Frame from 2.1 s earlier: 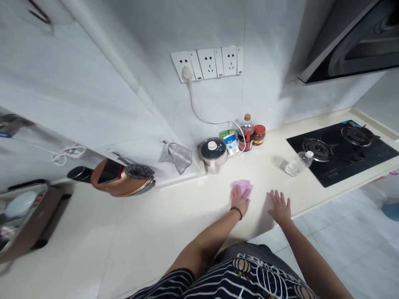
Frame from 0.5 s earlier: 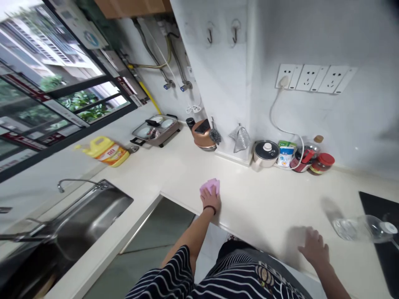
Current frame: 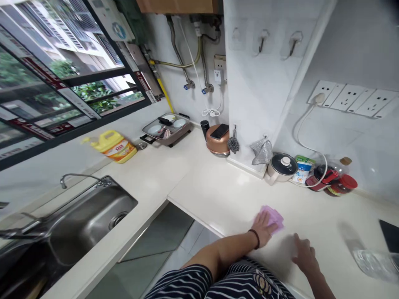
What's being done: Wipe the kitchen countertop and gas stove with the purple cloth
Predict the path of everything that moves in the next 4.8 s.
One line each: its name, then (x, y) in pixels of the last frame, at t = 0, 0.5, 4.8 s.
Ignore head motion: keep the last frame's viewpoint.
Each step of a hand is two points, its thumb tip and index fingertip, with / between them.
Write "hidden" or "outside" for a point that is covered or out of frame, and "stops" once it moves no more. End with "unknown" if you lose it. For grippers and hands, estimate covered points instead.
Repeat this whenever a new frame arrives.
purple cloth: (272, 218) (228, 173) (206, 185)
left hand: (271, 235)/(275, 223) (229, 181)/(230, 174) (207, 194)/(209, 187)
right hand: (295, 259)/(297, 237) (294, 259)/(295, 236) (295, 274)/(296, 259)

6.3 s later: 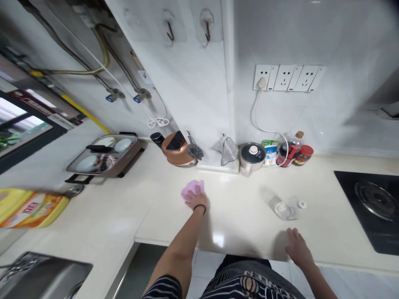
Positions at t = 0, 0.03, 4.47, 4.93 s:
purple cloth: (193, 190) (199, 187) (181, 226) (152, 227)
left hand: (204, 192)/(197, 188) (210, 191)/(203, 186) (190, 232)/(185, 224) (162, 227)/(155, 225)

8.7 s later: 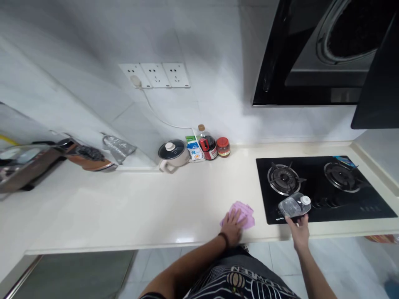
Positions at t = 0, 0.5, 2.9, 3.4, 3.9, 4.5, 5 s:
purple cloth: (241, 215) (246, 179) (227, 164) (234, 170) (193, 169) (247, 167) (250, 216)
left hand: (242, 230)/(246, 217) (248, 187)/(250, 179) (229, 169)/(226, 161) (234, 177)/(235, 169) (196, 171)/(194, 166) (250, 175)/(252, 169) (249, 230)/(254, 222)
right hand: (287, 215)/(300, 212) (270, 235)/(268, 218) unknown

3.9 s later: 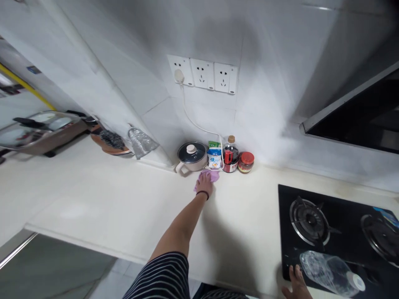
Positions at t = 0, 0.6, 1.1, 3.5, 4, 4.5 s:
purple cloth: (208, 177) (267, 191) (262, 255) (229, 184) (211, 179) (242, 213)
left hand: (211, 181)/(210, 173) (269, 202)/(271, 194) (258, 274)/(265, 264) (226, 192)/(232, 185) (214, 188)/(213, 178) (238, 224)/(244, 215)

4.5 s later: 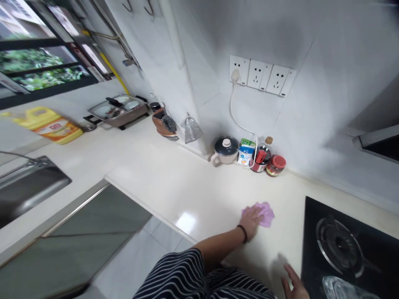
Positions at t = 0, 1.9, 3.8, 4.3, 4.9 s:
purple cloth: (262, 213) (279, 260) (269, 232) (342, 288) (313, 273)
clear plastic bottle: (346, 290) (346, 290) hidden hidden outside
left hand: (257, 223)/(264, 216) (270, 268)/(278, 264) (265, 242)/(267, 235) outside (304, 276)/(318, 282)

